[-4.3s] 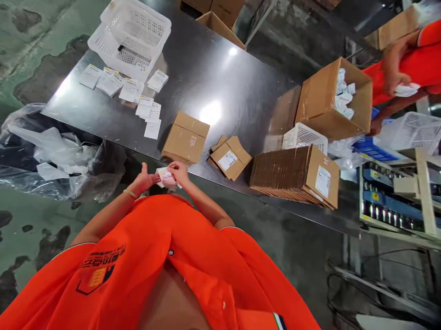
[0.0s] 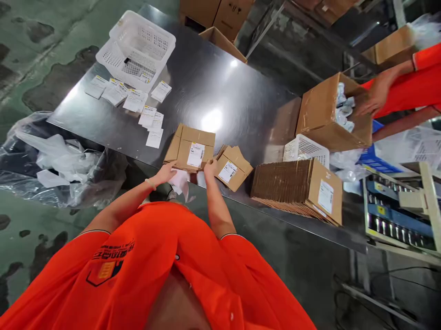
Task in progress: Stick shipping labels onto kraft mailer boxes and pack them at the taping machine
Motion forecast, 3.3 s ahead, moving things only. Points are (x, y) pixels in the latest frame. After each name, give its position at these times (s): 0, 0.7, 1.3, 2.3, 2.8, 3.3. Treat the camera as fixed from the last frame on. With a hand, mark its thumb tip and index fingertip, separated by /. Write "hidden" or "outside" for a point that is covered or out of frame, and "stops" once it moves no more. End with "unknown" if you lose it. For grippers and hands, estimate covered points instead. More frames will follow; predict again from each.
strip of shipping labels: (179, 182) (164, 183) (172, 179) (166, 181) (173, 184) (168, 186)
flat kraft mailer box: (195, 149) (231, 167) (231, 167) (231, 167) hidden hidden
flat kraft mailer box: hidden (187, 149) (187, 149) (187, 149) (234, 164) (236, 170)
right hand: (210, 162)/(209, 160) (166, 183)/(169, 180) (177, 174)/(175, 176) (197, 155)/(202, 150) (235, 173)/(240, 170) (171, 181)/(171, 174)

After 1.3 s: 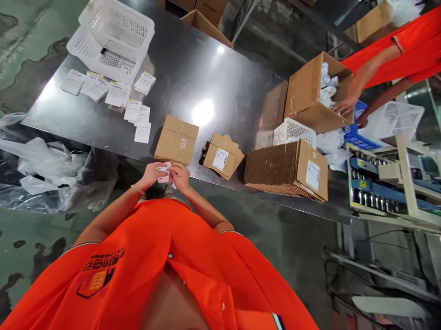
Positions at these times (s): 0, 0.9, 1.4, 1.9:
flat kraft mailer box: (177, 141) (178, 141) (227, 152) (228, 158)
left hand: (169, 175)/(166, 168) (159, 162)/(156, 155) (168, 177)/(167, 169) (151, 163)/(152, 162)
right hand: (170, 168)/(167, 170) (189, 146)/(194, 141) (228, 161)/(232, 158) (164, 175)/(164, 168)

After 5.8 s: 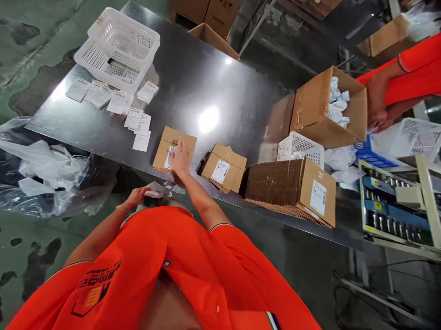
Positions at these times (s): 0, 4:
right hand: (173, 153)/(178, 143) (156, 181)/(160, 179)

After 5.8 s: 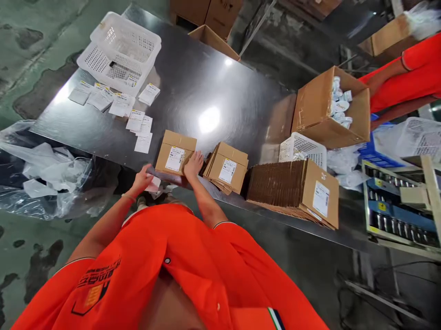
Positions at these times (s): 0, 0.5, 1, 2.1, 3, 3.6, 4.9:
strip of shipping labels: (154, 183) (164, 186) (159, 190) (167, 184) (166, 182) (159, 184) (156, 188)
flat kraft mailer box: (176, 153) (225, 159) (229, 168) (229, 168) hidden hidden hidden
flat kraft mailer box: hidden (176, 153) (176, 153) (176, 153) (214, 152) (233, 166) (233, 166)
left hand: (153, 179)/(152, 175) (169, 183)/(169, 178) unknown
right hand: (185, 159)/(189, 153) (233, 168)/(237, 164) (163, 184)/(165, 182) (182, 150)/(183, 148) (227, 162)/(229, 159) (162, 183)/(163, 180) (176, 161)/(179, 152)

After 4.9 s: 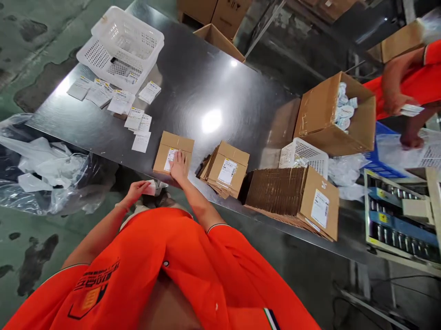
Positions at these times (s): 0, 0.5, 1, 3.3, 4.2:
strip of shipping labels: (152, 188) (161, 183) (158, 184) (155, 185) (160, 187)
flat kraft mailer box: (174, 155) (206, 152) (230, 166) (230, 166) hidden
flat kraft mailer box: hidden (173, 155) (173, 155) (173, 154) (227, 166)
left hand: (152, 181)/(151, 183) (166, 176)/(166, 172) (157, 171)/(149, 166) (163, 172)/(160, 160) (157, 176)/(155, 170)
right hand: (174, 161)/(178, 152) (220, 162)/(222, 159) (159, 188)/(161, 185) (186, 161)/(188, 157) (160, 180)/(163, 177)

